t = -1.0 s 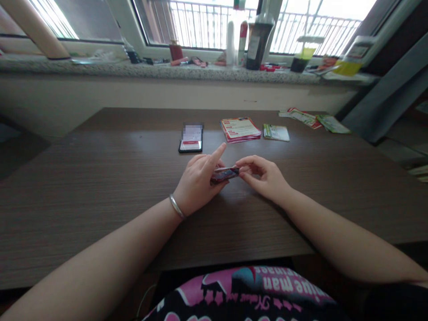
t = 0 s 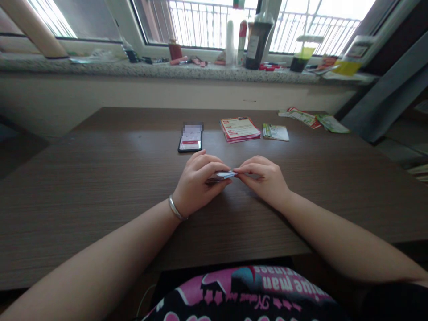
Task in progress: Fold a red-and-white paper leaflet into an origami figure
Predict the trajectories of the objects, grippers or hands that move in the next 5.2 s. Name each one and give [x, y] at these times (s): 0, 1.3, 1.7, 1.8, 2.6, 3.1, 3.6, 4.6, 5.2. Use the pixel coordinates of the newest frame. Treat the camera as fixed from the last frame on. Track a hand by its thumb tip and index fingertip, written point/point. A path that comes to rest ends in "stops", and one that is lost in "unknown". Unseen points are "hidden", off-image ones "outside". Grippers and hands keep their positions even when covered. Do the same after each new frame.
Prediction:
red-and-white paper leaflet: [225, 176] [228, 163] [228, 163] [228, 163] [228, 167] stops
left hand: [230, 180]/[229, 172] [225, 170]/[224, 169] [227, 173]/[225, 172] [227, 174]/[225, 173] [226, 174]/[224, 173] [225, 176]/[224, 175] [225, 175]/[224, 176] [228, 179]/[226, 182] [227, 179]/[224, 183]

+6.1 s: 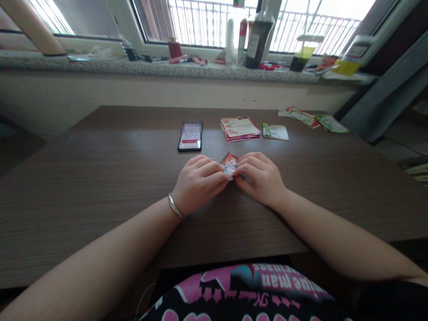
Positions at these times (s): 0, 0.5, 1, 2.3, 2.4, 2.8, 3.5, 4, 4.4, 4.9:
red-and-white paper leaflet: [229, 166] [231, 164] [232, 162] [227, 156] [229, 159] [229, 163] [224, 164] [222, 166] stops
left hand: [230, 179]/[226, 181] [225, 175]/[223, 174] [217, 165]/[216, 165] [209, 164]/[211, 163] [207, 164]/[211, 162] [210, 167]/[215, 164] [215, 167]/[217, 166] [215, 175]/[218, 175] [220, 184]/[225, 183] [222, 191]/[230, 189]
right hand: [237, 176]/[235, 178] [240, 171]/[240, 173] [242, 169]/[242, 171] [241, 169]/[240, 171] [242, 168]/[240, 168] [241, 168]/[238, 165] [237, 178]/[236, 179] [240, 175]/[239, 177] [241, 172]/[240, 173] [240, 170]/[239, 164]

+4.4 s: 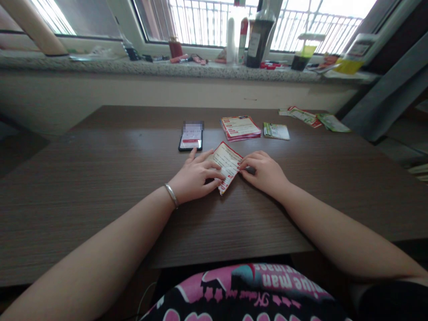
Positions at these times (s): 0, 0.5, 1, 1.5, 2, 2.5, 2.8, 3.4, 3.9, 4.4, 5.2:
red-and-white paper leaflet: [223, 166] [221, 166] [221, 167] [222, 167] [224, 168] [226, 165] [225, 165] [225, 166] [228, 167] [227, 178] [228, 169]
left hand: [221, 182]/[226, 182] [223, 189]/[231, 187] [224, 194]/[235, 187] [227, 199]/[240, 187] [228, 204]/[241, 189] unknown
right hand: [242, 171]/[240, 172] [241, 168]/[240, 163] [241, 164]/[240, 161] [242, 161]/[242, 159] [244, 159]/[247, 159] [247, 158]/[249, 159] [247, 163]/[245, 165] [246, 167]/[244, 168] [244, 162]/[249, 157] [238, 176]/[240, 173] [242, 173]/[237, 165]

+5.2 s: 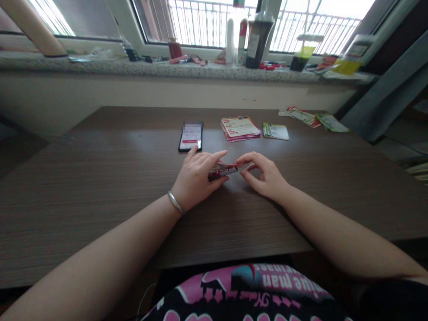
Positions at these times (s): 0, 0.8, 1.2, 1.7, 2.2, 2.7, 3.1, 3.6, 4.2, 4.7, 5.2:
left hand: [225, 177]/[227, 154] [226, 174]/[227, 169] [229, 175]/[230, 172] [228, 172]/[229, 170] [228, 171]/[228, 167] [227, 171]/[229, 170] [227, 172]/[229, 171] [227, 173]/[228, 172] [228, 175]/[229, 174] [226, 175]/[227, 176] [227, 177]/[228, 178]
right hand: [242, 173]/[237, 166] [238, 173]/[236, 169] [238, 174]/[233, 172] [240, 173]/[235, 170] [240, 171]/[237, 170] [240, 171]/[237, 170] [239, 172]/[236, 172] [238, 174]/[238, 174] [237, 174]/[237, 175] [236, 176]/[235, 177] [237, 178]/[234, 180]

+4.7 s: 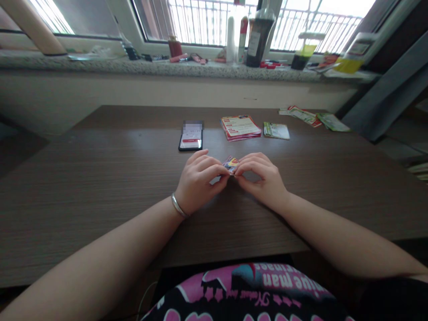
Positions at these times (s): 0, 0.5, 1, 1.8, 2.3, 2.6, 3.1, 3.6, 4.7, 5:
red-and-white paper leaflet: [231, 167] [230, 166] [229, 167] [229, 164] [228, 162] [228, 163] [232, 165] [231, 164] [230, 157] [227, 154]
left hand: [227, 175]/[228, 175] [228, 177]/[230, 178] [229, 177]/[229, 181] [229, 178]/[227, 181] [230, 177]/[225, 180] [230, 178]/[226, 181] [232, 178]/[230, 181] [231, 178]/[231, 180] [225, 169]/[214, 137] [224, 170]/[211, 140]
right hand: [237, 176]/[237, 177] [238, 178]/[235, 180] [238, 176]/[237, 179] [241, 171]/[239, 173] [241, 170]/[240, 172] [240, 171]/[238, 173] [243, 170]/[241, 172] [243, 170]/[241, 171] [249, 165]/[249, 165] [244, 162]/[248, 161]

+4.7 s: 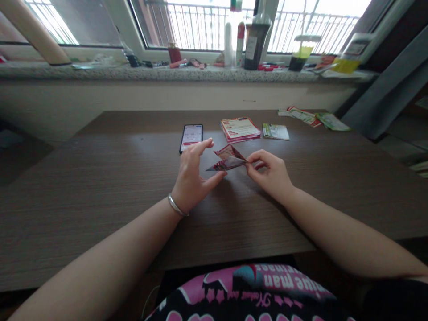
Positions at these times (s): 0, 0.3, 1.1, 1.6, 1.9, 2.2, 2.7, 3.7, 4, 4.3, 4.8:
red-and-white paper leaflet: [229, 159] [226, 157] [227, 167] [230, 166] [228, 164] [230, 166] stops
left hand: [224, 171]/[213, 141] [224, 172]/[210, 143] [223, 178]/[224, 158] [226, 181]/[223, 157] [226, 177]/[219, 154] [225, 180]/[223, 157] [222, 179]/[222, 169] [227, 178]/[223, 165] [233, 196]/[227, 162] [229, 184]/[226, 162] [226, 185]/[230, 162]
right hand: [248, 167]/[247, 166] [243, 163]/[247, 163] [241, 164]/[241, 158] [242, 165]/[245, 164] [243, 166]/[242, 163] [242, 167]/[242, 158] [241, 170]/[243, 163] [247, 170]/[244, 163] [246, 170]/[244, 164] [246, 169]/[243, 163] [241, 170]/[245, 166]

